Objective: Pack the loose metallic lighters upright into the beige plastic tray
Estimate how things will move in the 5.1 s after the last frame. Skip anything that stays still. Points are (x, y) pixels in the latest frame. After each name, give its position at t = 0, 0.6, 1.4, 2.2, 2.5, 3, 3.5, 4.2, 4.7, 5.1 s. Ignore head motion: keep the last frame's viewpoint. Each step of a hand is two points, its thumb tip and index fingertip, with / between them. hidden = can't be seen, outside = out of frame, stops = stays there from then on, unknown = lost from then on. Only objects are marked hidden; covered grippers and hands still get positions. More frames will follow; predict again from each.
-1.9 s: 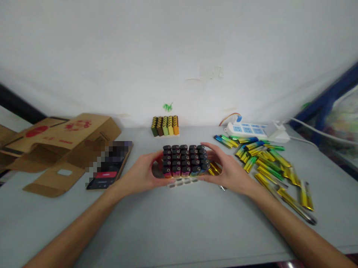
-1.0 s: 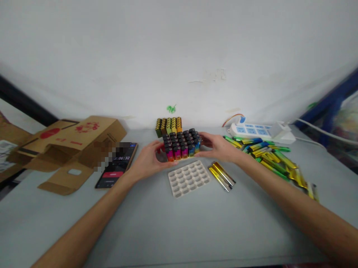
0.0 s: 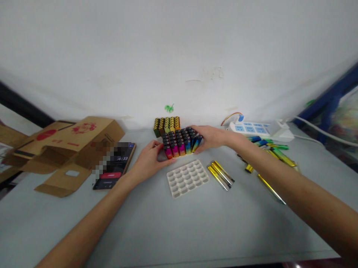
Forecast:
beige plastic tray: (187, 178) (187, 178) (187, 178) (190, 168) (191, 168) (190, 169) (193, 170) (201, 170) (201, 171) (203, 175)
blue and gold metallic lighter: (224, 140) (224, 140) (224, 140) (224, 140) (221, 143) (221, 142) (217, 145) (221, 155) (206, 158) (193, 161)
left hand: (176, 159)/(169, 154) (176, 158)/(168, 152) (177, 167)/(167, 162) (183, 181)/(183, 160) (184, 182)/(183, 161) (183, 187)/(182, 158) (181, 186)/(177, 164) (190, 187)/(185, 162) (192, 190)/(186, 165) (196, 194)/(189, 167)
right hand: (197, 153)/(185, 133) (196, 152)/(180, 124) (216, 177)/(224, 168) (229, 142)/(226, 136) (224, 145)/(224, 146) (224, 145)/(221, 143) (214, 146)/(211, 146) (217, 146)/(219, 163) (206, 149)/(201, 158) (194, 162)/(194, 156)

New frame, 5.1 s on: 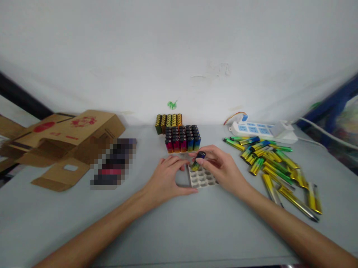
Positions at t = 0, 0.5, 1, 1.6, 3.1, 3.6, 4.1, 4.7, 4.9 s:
blue and gold metallic lighter: (198, 159) (196, 162) (190, 158) stops
blue and gold metallic lighter: hidden hidden (251, 141) (251, 143) (226, 153) (228, 154) (207, 160) (196, 161) (195, 163)
left hand: (196, 193)/(190, 166) (197, 194)/(190, 169) (194, 191)/(184, 174) (192, 187)/(179, 174) (193, 189)/(179, 175) (193, 188)/(178, 175) (194, 189)/(181, 174) stops
right hand: (197, 160)/(196, 154) (195, 164)/(191, 161) (211, 153)/(204, 147) (247, 145)/(245, 142) (223, 142)/(225, 163) (222, 141)/(226, 161) (206, 157)/(203, 156) (197, 162)/(196, 160) (195, 164)/(194, 161)

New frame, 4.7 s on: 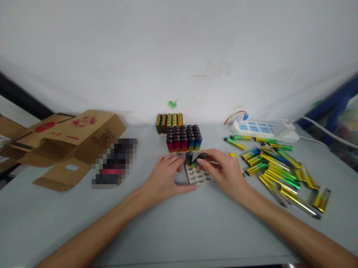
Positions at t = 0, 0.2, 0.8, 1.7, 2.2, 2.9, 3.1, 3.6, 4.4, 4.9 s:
blue and gold metallic lighter: (250, 154) (250, 154) (250, 154) (247, 151) (235, 144) (220, 150) (224, 150) (221, 151) (195, 168) (192, 168)
right hand: (198, 162)/(197, 160) (196, 164)/(195, 161) (193, 166)/(196, 160) (246, 156)/(246, 153) (236, 148)/(237, 143) (215, 144)/(213, 152) (215, 145)/(223, 162) (211, 147)/(214, 157) (197, 170)/(193, 160) (193, 172)/(191, 162)

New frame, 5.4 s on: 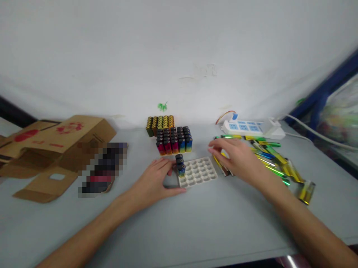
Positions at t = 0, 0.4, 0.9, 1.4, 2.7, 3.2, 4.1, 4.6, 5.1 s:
blue and gold metallic lighter: (263, 155) (261, 150) (246, 136) (214, 155) (205, 157) (187, 173) (177, 174) stops
pile of loose metallic lighters: (272, 165) (272, 165) (272, 165) (272, 165) (272, 165) (272, 165) (272, 165) (263, 165) (252, 163)
left hand: (186, 191)/(171, 179) (187, 190)/(168, 179) (186, 190)/(168, 179) (186, 190)/(170, 179) (186, 191)/(170, 179) (185, 191)/(171, 179) (185, 190)/(169, 179) (181, 186)/(167, 176) (181, 186)/(166, 176)
right hand: (211, 152)/(210, 151) (261, 152)/(260, 153) (246, 139)/(244, 135) (213, 145)/(210, 145) (204, 148)/(197, 156) (188, 176)/(187, 169) (215, 153)/(214, 154) (260, 176)/(255, 154) (238, 169)/(233, 150)

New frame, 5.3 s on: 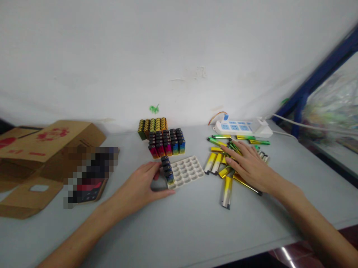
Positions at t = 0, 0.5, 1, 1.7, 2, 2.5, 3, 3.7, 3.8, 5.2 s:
green and gold metallic lighter: hidden (236, 165) (223, 154) (199, 150) (199, 157) (202, 158) (193, 158) (178, 179) (177, 181) (171, 180)
right hand: (228, 161)/(221, 147) (232, 171)/(226, 167) (222, 160)/(219, 156) (192, 147)/(187, 150) (194, 144)/(200, 167) (195, 149)/(203, 167) (188, 151)/(186, 159) (179, 184)/(174, 179) (178, 186)/(173, 181) (255, 147)/(260, 145)

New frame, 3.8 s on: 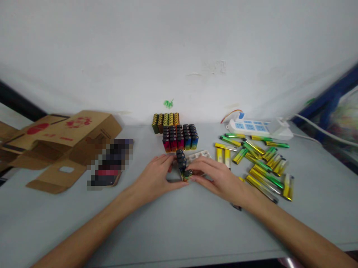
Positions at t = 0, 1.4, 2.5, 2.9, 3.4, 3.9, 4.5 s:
green and gold metallic lighter: hidden (278, 148) (248, 145) (231, 144) (226, 151) (221, 150) (222, 150)
right hand: (190, 180)/(186, 174) (271, 149)/(277, 147) unknown

